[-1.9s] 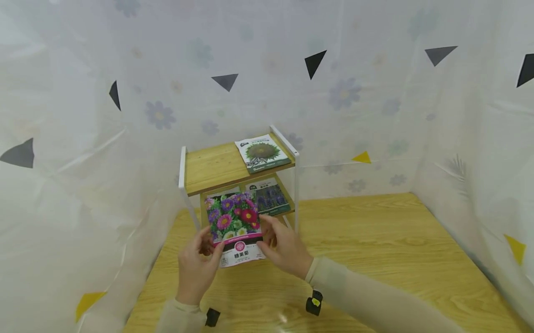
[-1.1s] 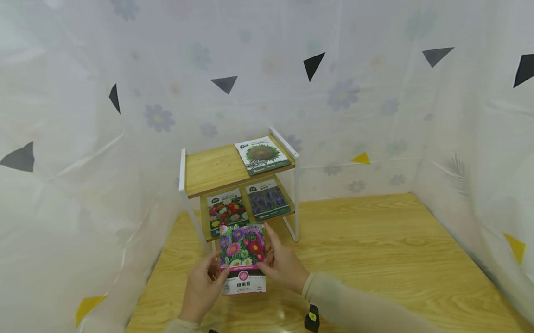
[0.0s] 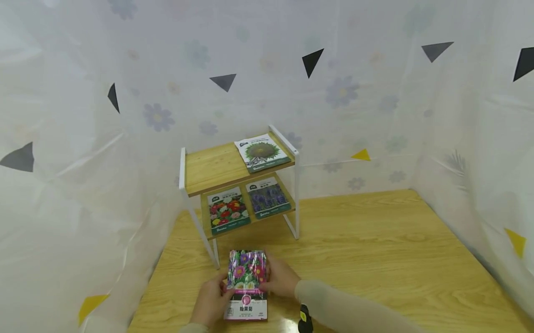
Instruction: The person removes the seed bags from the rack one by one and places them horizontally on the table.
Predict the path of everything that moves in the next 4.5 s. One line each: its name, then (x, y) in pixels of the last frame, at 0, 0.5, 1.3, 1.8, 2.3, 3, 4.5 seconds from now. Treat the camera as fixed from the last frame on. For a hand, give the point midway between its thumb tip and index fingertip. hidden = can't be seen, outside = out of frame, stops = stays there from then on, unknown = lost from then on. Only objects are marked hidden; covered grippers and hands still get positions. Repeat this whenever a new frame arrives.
left hand: (235, 282) (234, 284) (234, 286) (232, 286) (232, 287) (231, 268) (240, 176)
right hand: (263, 267) (262, 269) (260, 272) (260, 273) (261, 271) (269, 255) (277, 170)

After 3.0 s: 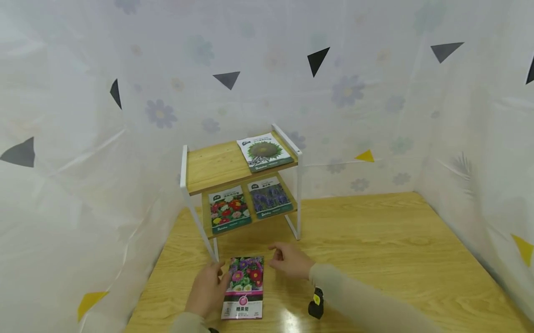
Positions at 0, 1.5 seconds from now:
left hand: (231, 268) (242, 175)
right hand: (270, 255) (280, 171)

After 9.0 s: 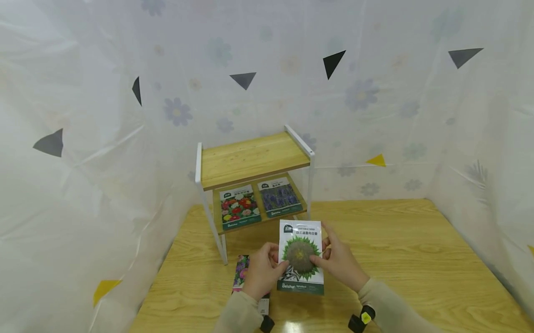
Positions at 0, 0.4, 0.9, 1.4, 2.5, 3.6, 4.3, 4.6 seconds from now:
white sunflower seed packet: (300, 256) (299, 269) (300, 280) (300, 283) stops
left hand: (287, 255) (287, 268) (287, 279) (289, 285) (287, 289) (278, 274) (254, 233) (249, 217)
right hand: (318, 238) (315, 251) (314, 263) (310, 269) (311, 271) (313, 261) (291, 228) (279, 216)

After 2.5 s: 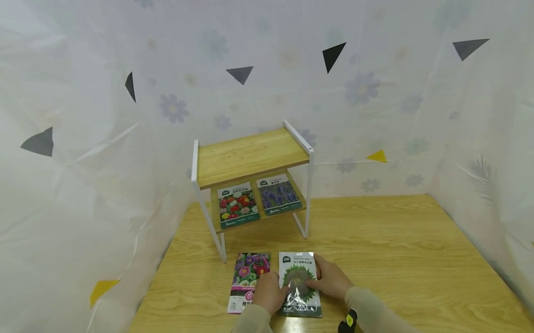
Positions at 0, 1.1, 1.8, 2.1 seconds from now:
left hand: (287, 287) (278, 273) (252, 232) (248, 216)
right hand: (311, 269) (313, 259) (290, 226) (278, 215)

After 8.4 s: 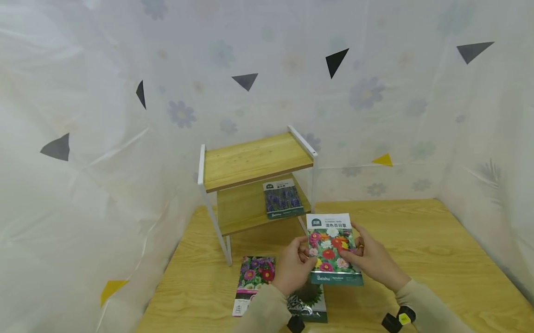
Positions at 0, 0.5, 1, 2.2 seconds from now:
green packet of multicolored zinnia seeds: (334, 249) (344, 262) (347, 269) (352, 286)
left hand: (316, 248) (326, 258) (331, 267) (339, 290)
right hand: (346, 236) (356, 246) (359, 256) (362, 276)

